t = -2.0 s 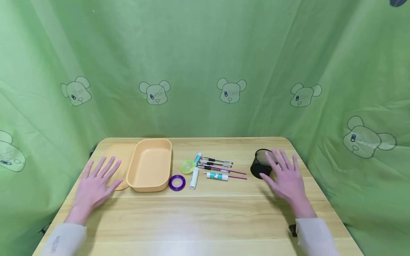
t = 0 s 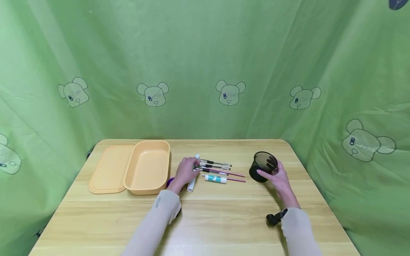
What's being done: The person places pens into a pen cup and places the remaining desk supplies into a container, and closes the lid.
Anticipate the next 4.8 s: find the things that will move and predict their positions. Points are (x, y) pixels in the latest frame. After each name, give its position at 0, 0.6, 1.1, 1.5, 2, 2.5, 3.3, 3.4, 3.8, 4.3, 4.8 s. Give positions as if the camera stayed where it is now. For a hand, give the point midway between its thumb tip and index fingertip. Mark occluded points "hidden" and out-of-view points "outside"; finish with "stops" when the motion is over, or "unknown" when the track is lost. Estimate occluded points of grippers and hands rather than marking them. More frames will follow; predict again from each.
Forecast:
black mesh pen cup: (263, 166) (262, 167) (263, 167) (263, 167) (263, 167) (262, 167) (259, 166) (258, 166) (255, 166) (253, 166) (252, 166)
clear pen with black grip: (216, 163) (216, 163) (215, 163) (215, 163) (214, 163) (215, 162) (219, 153) (221, 152) (226, 152) (231, 153) (235, 156)
red pencil with eraser: (224, 172) (223, 170) (221, 166) stops
left hand: (210, 167) (211, 169) (211, 168) (211, 165) (210, 162) (211, 158) (215, 150) (216, 149) (221, 149) (225, 148) (231, 150)
right hand: (274, 162) (273, 163) (273, 163) (273, 163) (273, 164) (272, 163) (269, 163) (269, 163) (266, 163) (263, 163) (261, 164)

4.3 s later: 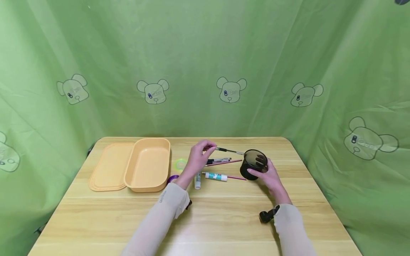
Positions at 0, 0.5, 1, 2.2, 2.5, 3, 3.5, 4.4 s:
clear pen with black grip: (231, 151) (235, 154) (243, 157) (249, 163) (250, 163) (250, 164) hidden hidden
left hand: (226, 146) (231, 148) (239, 149) (249, 154) (251, 156) (251, 156) (239, 152) (217, 159)

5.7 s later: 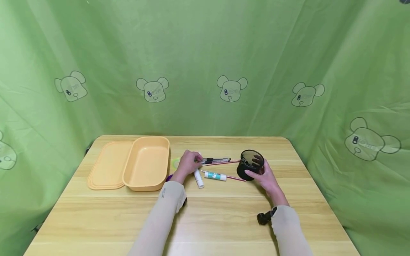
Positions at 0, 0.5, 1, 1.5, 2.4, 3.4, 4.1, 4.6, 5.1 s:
clear pen with black grip: (215, 161) (215, 160) (217, 160) (218, 158) (214, 151) (220, 144) (228, 145) (235, 150) (241, 156)
left hand: (213, 162) (214, 164) (216, 160) (217, 155) (215, 147) (217, 139) (224, 140) (231, 144) (238, 148)

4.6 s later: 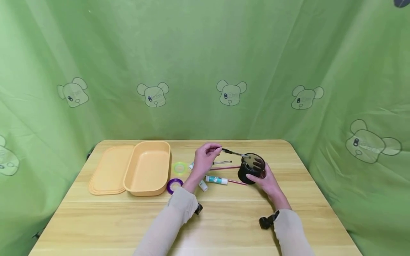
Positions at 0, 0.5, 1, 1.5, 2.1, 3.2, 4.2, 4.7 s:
clear pen with black grip: (235, 154) (241, 159) (246, 163) (247, 163) hidden hidden hidden hidden
left hand: (231, 147) (238, 152) (244, 156) (247, 156) (249, 158) (230, 157) (219, 169) (218, 169)

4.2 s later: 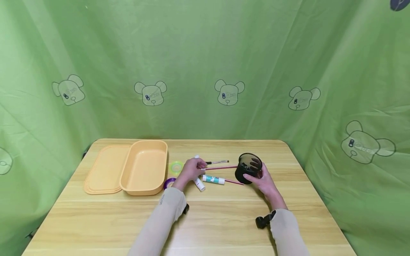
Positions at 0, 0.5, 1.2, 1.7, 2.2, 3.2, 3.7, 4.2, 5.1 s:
red pencil with eraser: (221, 168) (221, 167) (224, 165) (225, 161) (224, 155) (230, 150) (231, 154) (234, 156) (238, 159)
left hand: (216, 168) (215, 168) (216, 167) (218, 161) (219, 157) (221, 152) (221, 154) (225, 156) (228, 155)

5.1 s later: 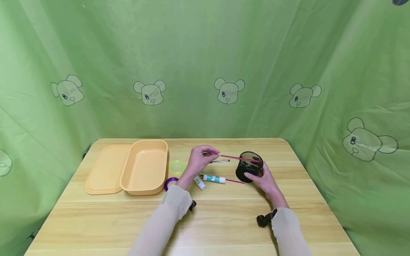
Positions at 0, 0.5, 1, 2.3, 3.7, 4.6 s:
left hand: (228, 154) (229, 152) (231, 153) (243, 152) (237, 154) (218, 158)

